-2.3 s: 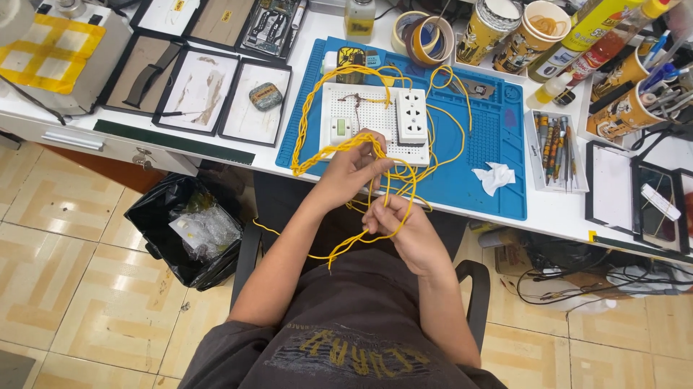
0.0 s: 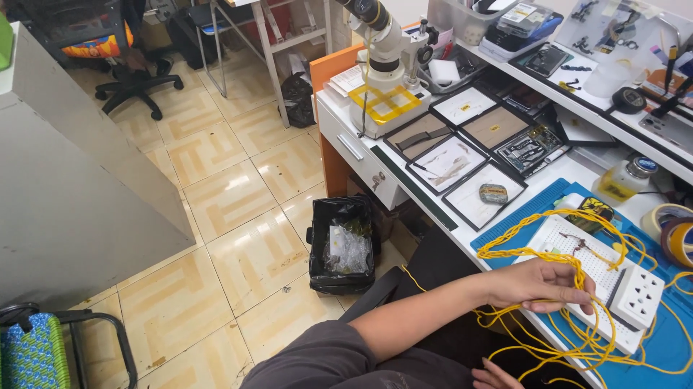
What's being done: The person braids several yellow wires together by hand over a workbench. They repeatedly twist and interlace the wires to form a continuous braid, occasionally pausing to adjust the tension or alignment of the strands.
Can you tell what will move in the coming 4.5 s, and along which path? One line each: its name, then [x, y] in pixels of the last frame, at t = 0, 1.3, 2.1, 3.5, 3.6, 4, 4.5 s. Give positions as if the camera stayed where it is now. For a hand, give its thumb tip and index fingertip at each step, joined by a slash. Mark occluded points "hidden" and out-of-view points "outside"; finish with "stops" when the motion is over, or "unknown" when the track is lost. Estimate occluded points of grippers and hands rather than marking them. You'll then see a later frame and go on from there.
braided yellow wires: [547, 257] [543, 282] [544, 292] [517, 290] [514, 297] [520, 284] [528, 280]
left hand: [581, 297]/[592, 298] [600, 315]/[607, 319] [587, 329]/[592, 331] [546, 323]/[549, 315] [547, 324]/[549, 316] [553, 321]/[546, 304] [548, 317]/[547, 313]
right hand: [499, 381]/[488, 355] [573, 352]/[570, 335] [563, 347]/[599, 330] [535, 336]/[552, 325] [533, 335]/[551, 326] [545, 334]/[554, 313] [559, 325]/[552, 326]

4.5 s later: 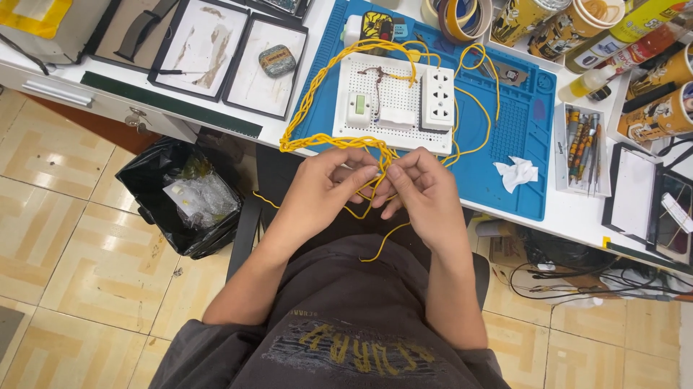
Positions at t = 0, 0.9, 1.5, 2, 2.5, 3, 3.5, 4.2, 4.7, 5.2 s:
braided yellow wires: [346, 142] [345, 158] [338, 171] [390, 121] [371, 147] [361, 153] [354, 159] [348, 162] [351, 156] [349, 162]
left hand: [377, 170]/[377, 164] [368, 188]/[373, 174] [371, 204]/[365, 166] [355, 235]/[342, 229] [357, 213]/[344, 194] [398, 214]/[388, 173] [373, 190]/[392, 170] [379, 185]/[383, 173] [384, 186]/[391, 174] [385, 192]/[380, 175]
right hand: [390, 170]/[386, 173] [384, 179]/[389, 177] [373, 190]/[377, 188] [443, 158]/[448, 152] [412, 168]/[414, 162] [397, 177]/[407, 179] [391, 188]/[398, 175] [398, 186]/[388, 171] [401, 183]/[394, 169] [391, 187]/[384, 168]

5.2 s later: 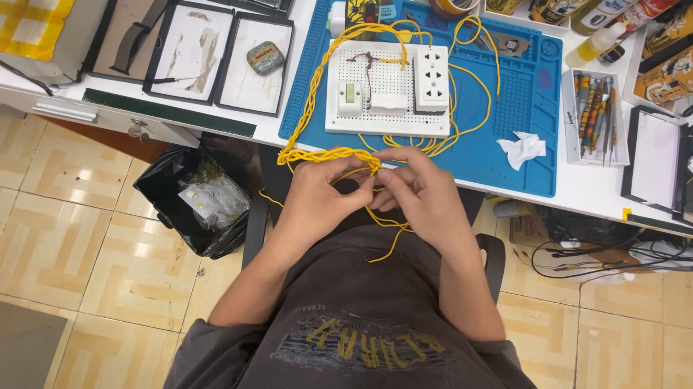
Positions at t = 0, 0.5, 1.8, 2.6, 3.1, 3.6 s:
braided yellow wires: [338, 153] [335, 134] [341, 138] [367, 109] [358, 123] [362, 119]
left hand: [377, 181]/[372, 163] [367, 185]/[377, 170] [368, 177]/[380, 162] [367, 162]/[387, 141] [379, 183]/[380, 165] [394, 193]/[361, 181]
right hand: [382, 175]/[375, 156] [383, 196]/[367, 166] [372, 183]/[380, 147] [406, 148]/[389, 134] [396, 162]/[383, 157] [392, 162]/[386, 172]

